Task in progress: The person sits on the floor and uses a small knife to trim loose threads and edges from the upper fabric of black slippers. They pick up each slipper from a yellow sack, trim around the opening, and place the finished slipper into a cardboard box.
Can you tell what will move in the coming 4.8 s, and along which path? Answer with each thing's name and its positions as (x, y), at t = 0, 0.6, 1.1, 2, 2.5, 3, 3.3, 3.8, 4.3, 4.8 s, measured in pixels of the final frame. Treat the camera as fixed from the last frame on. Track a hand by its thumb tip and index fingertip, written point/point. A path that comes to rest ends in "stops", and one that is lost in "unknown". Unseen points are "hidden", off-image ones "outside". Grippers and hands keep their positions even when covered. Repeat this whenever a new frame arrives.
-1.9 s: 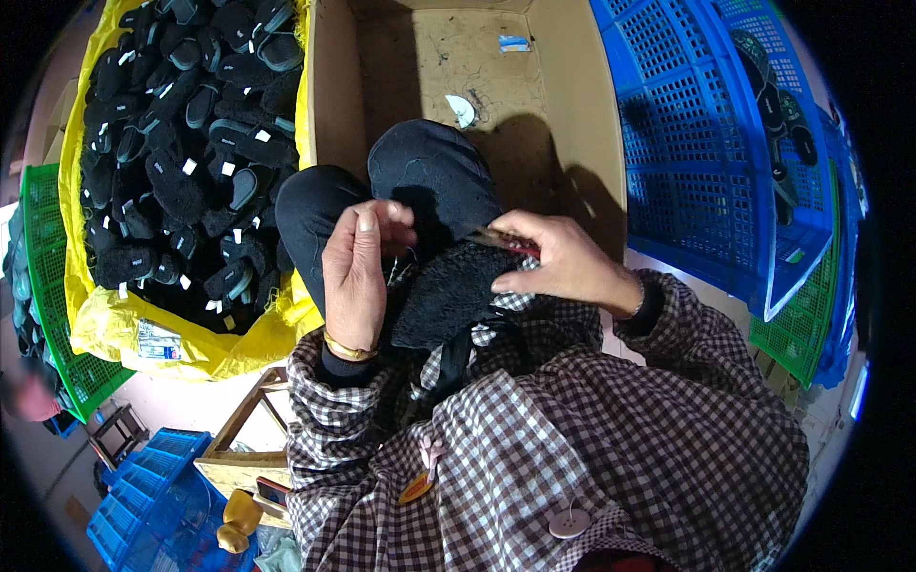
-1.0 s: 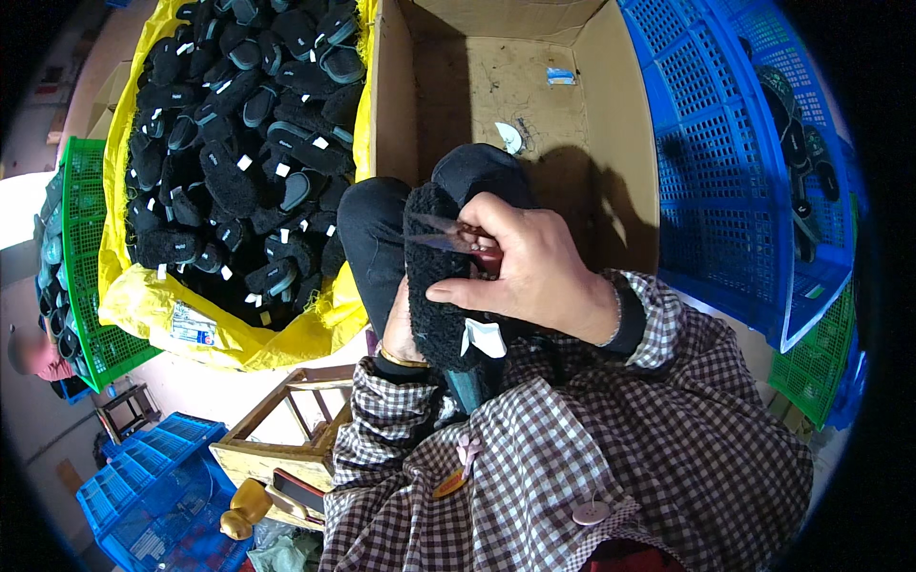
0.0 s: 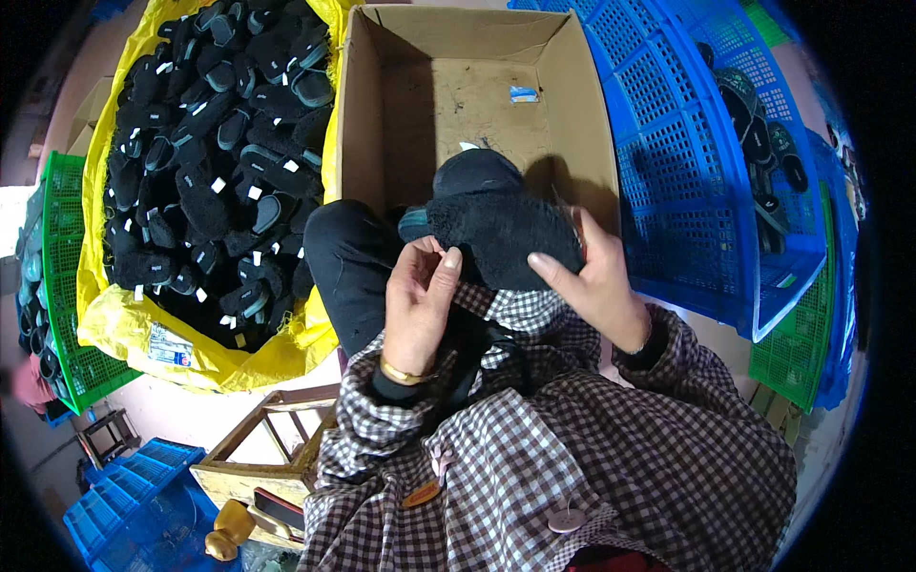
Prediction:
black fleece-lined slipper with green plaid upper: (504, 239) (462, 289) (427, 302) (428, 297) (443, 260) (431, 284) (418, 274) (422, 282) (401, 279) (424, 287)
small red-handled thread snips: (564, 212) (502, 319) (456, 309) (434, 234) (457, 191) (443, 221) (444, 205) (456, 216) (442, 214) (463, 256)
left hand: (453, 252)/(449, 253) (447, 278)/(444, 271) (417, 302)/(401, 302) (423, 348)/(397, 290) (433, 314)/(421, 252) (425, 339)/(405, 309) (422, 327)/(419, 324) (409, 331)/(382, 317) (447, 332)/(409, 331) (409, 317)/(384, 299)
right hand: (535, 255)/(548, 218) (487, 346)/(493, 306) (440, 346)/(449, 301) (421, 290)/(412, 261) (438, 234)/(427, 214) (424, 275)/(415, 243) (411, 250)/(414, 230) (421, 261)/(422, 241) (405, 248)/(408, 237) (447, 310)/(466, 270)

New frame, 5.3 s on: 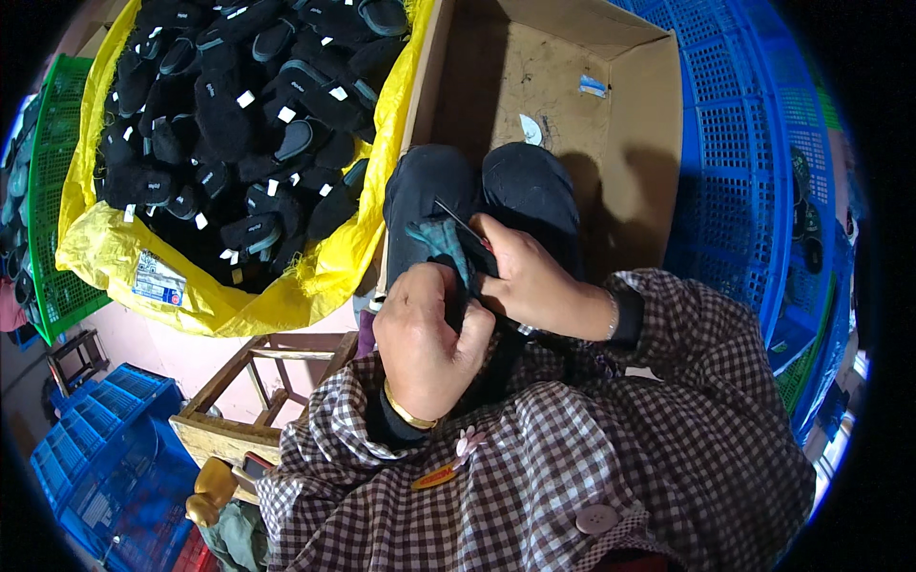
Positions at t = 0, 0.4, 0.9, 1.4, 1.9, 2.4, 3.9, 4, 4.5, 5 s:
black fleece-lined slipper with green plaid upper: (455, 265) (473, 248) (512, 230) (490, 227) (467, 228) (478, 246) (456, 247) (463, 246) (519, 312) (521, 299)
small red-handled thread snips: (468, 230) (518, 198) (564, 216) (526, 206) (498, 194) (520, 218) (560, 194) (531, 186) (531, 262) (534, 254)
left hand: (469, 306)/(447, 292) (485, 293)/(447, 258) (498, 250)/(476, 223) (496, 272)/(470, 247) (498, 303)/(486, 243) (477, 314)/(459, 277) (473, 297)/(434, 262) (475, 302)/(445, 262) (483, 343)/(501, 273) (492, 318)/(502, 258)
right hand: (469, 276)/(466, 232) (484, 238)/(482, 206) (540, 249)/(528, 231) (505, 253)/(495, 226) (478, 248)/(460, 210) (508, 273)/(501, 249) (526, 204)/(517, 199) (504, 210)/(495, 179) (531, 327)/(522, 257) (534, 309)/(539, 251)

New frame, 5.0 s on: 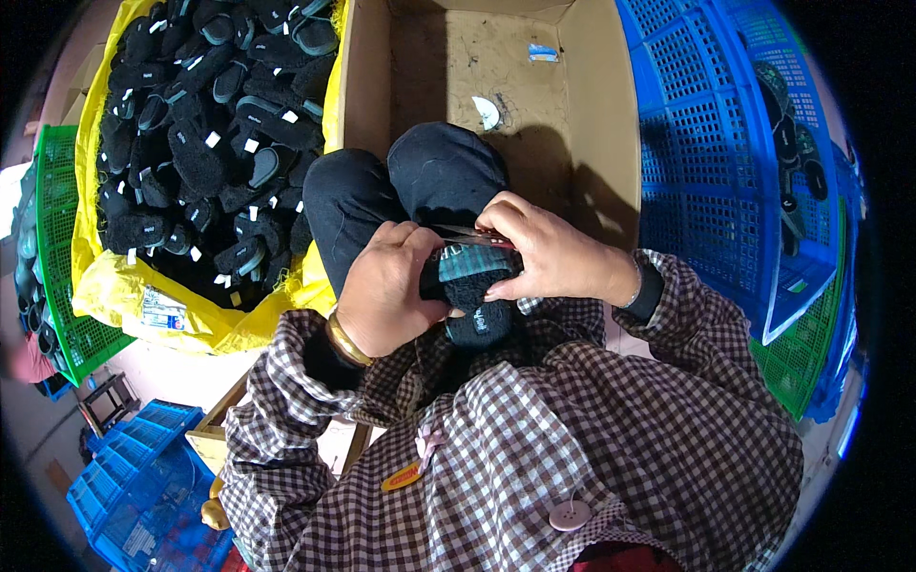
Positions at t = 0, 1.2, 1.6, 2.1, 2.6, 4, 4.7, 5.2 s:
black fleece-lined slipper with green plaid upper: (472, 286) (473, 276) (479, 262) (469, 258) (473, 239) (475, 253) (472, 236) (469, 240)
small red-handled thread snips: (479, 236) (499, 202) (519, 189) hidden hidden (494, 166) (569, 154) (565, 161)
left hand: (445, 311)/(441, 246) (445, 263)/(445, 234) (453, 289)/(460, 263) (459, 332)/(468, 294) (508, 254)/(521, 207) (480, 267)/(504, 228) (403, 308)/(379, 280) (417, 298)/(409, 293)
right hand: (490, 295)/(483, 232) (468, 214)/(485, 184) (488, 198)/(510, 206) (498, 197)/(502, 210) (519, 178)/(504, 188) (496, 179)/(497, 197) (554, 163)/(549, 185) (550, 173)/(543, 189)

